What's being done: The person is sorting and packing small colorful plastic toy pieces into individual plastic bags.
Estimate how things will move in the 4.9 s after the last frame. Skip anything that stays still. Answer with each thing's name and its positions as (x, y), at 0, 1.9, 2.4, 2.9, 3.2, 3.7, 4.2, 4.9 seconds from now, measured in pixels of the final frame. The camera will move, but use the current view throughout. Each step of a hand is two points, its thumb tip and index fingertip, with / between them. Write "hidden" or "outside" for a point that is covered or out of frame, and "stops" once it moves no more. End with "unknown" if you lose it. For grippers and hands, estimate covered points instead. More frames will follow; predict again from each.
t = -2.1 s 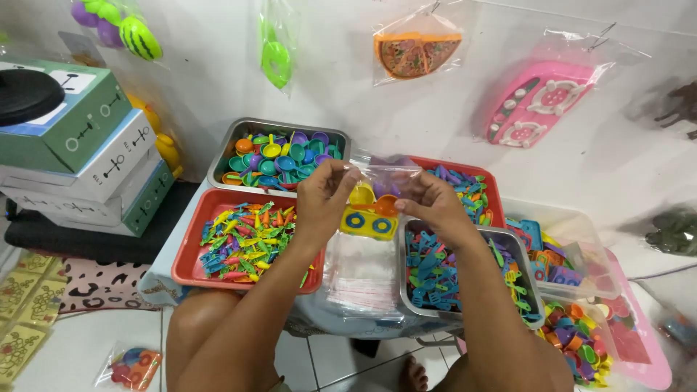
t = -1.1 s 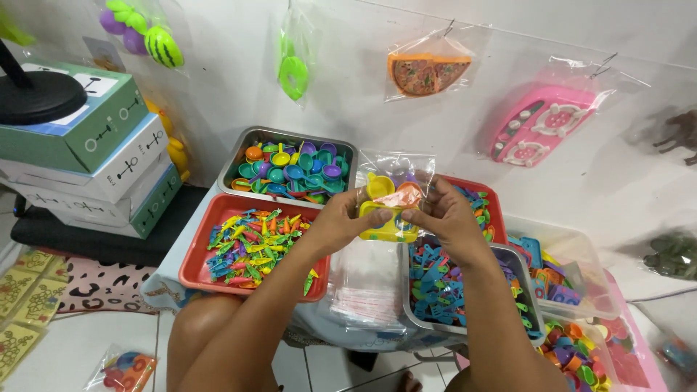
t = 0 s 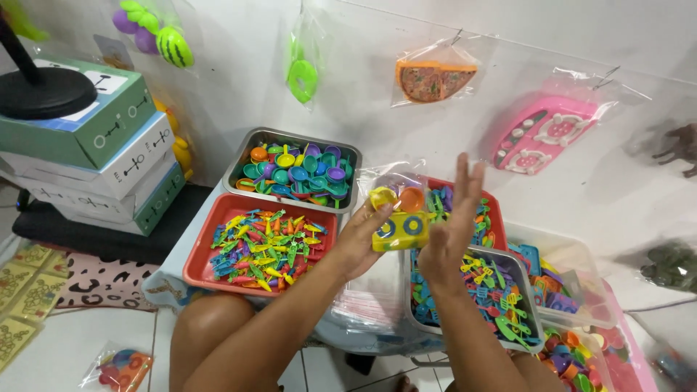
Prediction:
clear bag with yellow toy stove set: (399, 211) outside outside stops
left hand: (385, 207)/(393, 197) outside outside outside (67, 366)/(52, 360) (139, 289)/(130, 275) (384, 238)/(396, 216) (370, 243)/(382, 221)

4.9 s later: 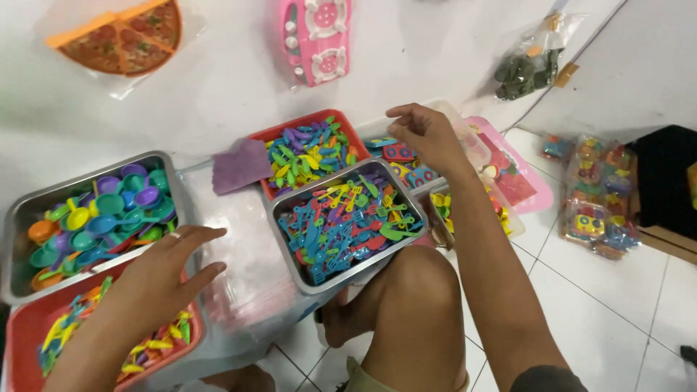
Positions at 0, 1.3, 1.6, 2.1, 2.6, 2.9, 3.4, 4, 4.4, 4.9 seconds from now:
red toy stove with blue burners: (400, 152) (293, 113) (149, 203) (112, 207) (130, 208) (138, 215) (187, 215) (173, 244) (162, 267) (199, 283)
purple cloth: (242, 167) (242, 167) (242, 166) (242, 166) (229, 130) (256, 141) (223, 172) (212, 177) (206, 197) (221, 219)
left hand: (216, 268)/(220, 233) (205, 216)/(179, 168) (169, 216)/(159, 202) (125, 221)/(112, 201) (126, 205)/(131, 191) (133, 187)/(149, 203) (140, 199)/(161, 163) (107, 212)/(144, 162) (119, 240)/(160, 197) (152, 248)/(182, 205)
right hand: (393, 134)/(388, 118) (292, 158)/(301, 97) (171, 251)/(145, 173) (235, 192)/(225, 166) (222, 148)/(231, 144) (236, 130)/(239, 135) (194, 230)/(180, 180) (163, 276)/(139, 207) (159, 296)/(123, 243) (200, 296)/(162, 257)

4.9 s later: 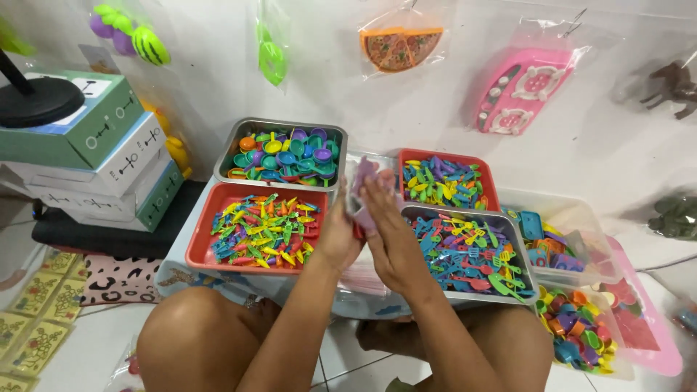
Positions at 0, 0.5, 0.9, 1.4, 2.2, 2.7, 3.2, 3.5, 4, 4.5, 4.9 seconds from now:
red toy stove with blue burners: (357, 225) (350, 212) (344, 200) (335, 184) (332, 181) (349, 207) (365, 229) (385, 228) (353, 210) (361, 191) (360, 188)
purple cloth: (367, 194) (372, 194) (362, 202) (343, 220) (341, 216) (361, 197) (371, 196) (410, 198) (427, 207) (364, 226) (366, 223)
left hand: (347, 182)/(376, 165) (355, 190)/(378, 181) (337, 186)/(364, 171) (310, 182)/(347, 154) (306, 183)/(341, 152) (334, 182)/(359, 167) (348, 189)/(373, 197) (375, 203)/(377, 190) (323, 185)/(354, 169) (330, 189)/(367, 169) (331, 188)/(366, 167)
right hand: (370, 231)/(363, 189) (370, 229)/(366, 184) (357, 241)/(352, 198) (348, 247)/(339, 212) (343, 247)/(333, 212) (355, 241)/(360, 184) (372, 211)/(372, 187) (417, 201)/(407, 195) (453, 207)/(447, 187) (362, 248)/(357, 213) (367, 241)/(361, 215)

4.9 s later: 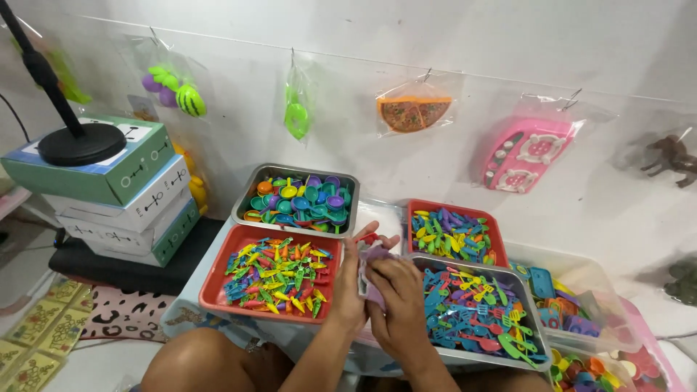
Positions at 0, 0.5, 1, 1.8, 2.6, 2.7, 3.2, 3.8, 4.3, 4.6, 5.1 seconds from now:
red toy stove with blue burners: (368, 241) (362, 262) (379, 242) (371, 266) stops
purple cloth: (374, 274) (402, 271) (457, 255) (421, 273) (371, 253) (366, 255) (378, 256) (407, 242) (385, 233) (396, 243) (410, 242)
small orange toy pot: hidden hidden hidden hidden hidden hidden hidden (573, 298) (400, 239) (409, 247) (431, 256)
left hand: (342, 240)/(374, 221) (340, 238)/(367, 222) (391, 244)/(377, 223) (424, 254)/(426, 250) (364, 245)/(354, 230) (358, 243)/(350, 231) (371, 244)/(360, 232) (392, 225)/(392, 225) (408, 247)/(388, 218) (395, 243)/(401, 226) (403, 237)/(412, 203)
right hand: (374, 292)/(368, 266) (412, 269)/(393, 269) (486, 254)/(470, 245) (438, 257)/(426, 254) (484, 304)/(484, 284) (584, 337)/(584, 333) (558, 382)/(568, 388) (576, 297)/(574, 292) (427, 242)/(425, 221) (415, 258)/(425, 231) (417, 262)/(433, 236)

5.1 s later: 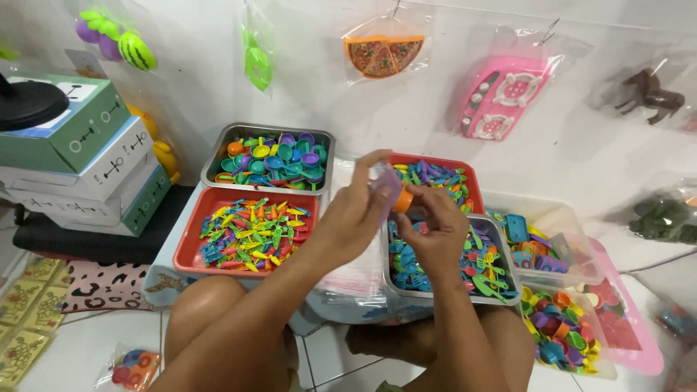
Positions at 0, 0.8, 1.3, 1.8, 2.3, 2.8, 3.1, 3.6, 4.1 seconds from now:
purple cloth: (386, 191) (385, 193) (369, 198) (366, 190) (364, 206) (309, 152) (312, 154) (330, 170) (338, 183)
small orange toy pot: (402, 199) (416, 196) (380, 211) (375, 209) (361, 220) (349, 202) (345, 196) stops
left hand: (377, 185)/(387, 149) (346, 177)/(368, 164) (365, 198)/(376, 210) (365, 189)/(371, 203) (360, 213)/(351, 220) (293, 135)/(304, 141) (294, 152)/(305, 144) (317, 160)/(314, 179) (341, 175)/(332, 201)
right hand: (395, 213)/(411, 185) (400, 208)/(422, 191) (368, 226)/(382, 192) (363, 222)/(374, 194) (351, 229)/(367, 214) (363, 216)/(366, 192) (349, 208)/(359, 189) (440, 210)/(442, 199) (451, 218)/(457, 214)

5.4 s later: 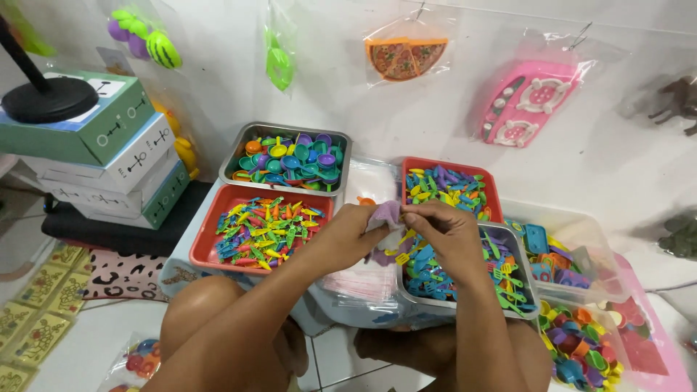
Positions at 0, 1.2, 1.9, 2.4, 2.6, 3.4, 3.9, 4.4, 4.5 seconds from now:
purple cloth: (386, 225) (372, 212) (374, 212) (374, 216) (370, 217) stops
yellow toy utensil set: (403, 246) (395, 226) (404, 199) (400, 202) (397, 198) (398, 196) (399, 183) (397, 197) (394, 202)
left hand: (396, 233)/(386, 238) (383, 215)/(376, 212) (387, 215)/(381, 210) (374, 220)/(378, 214) (386, 224)/(378, 213) (387, 218)/(378, 205) (382, 214)/(379, 206) (384, 218)/(377, 207) (387, 220)/(375, 208)
right hand: (409, 217)/(402, 210) (405, 220)/(406, 207) (405, 214)/(405, 205) (414, 207)/(411, 198) (407, 213)/(403, 205) (419, 204)/(412, 197) (422, 202)/(419, 193) (397, 216)/(393, 208) (393, 220)/(389, 213)

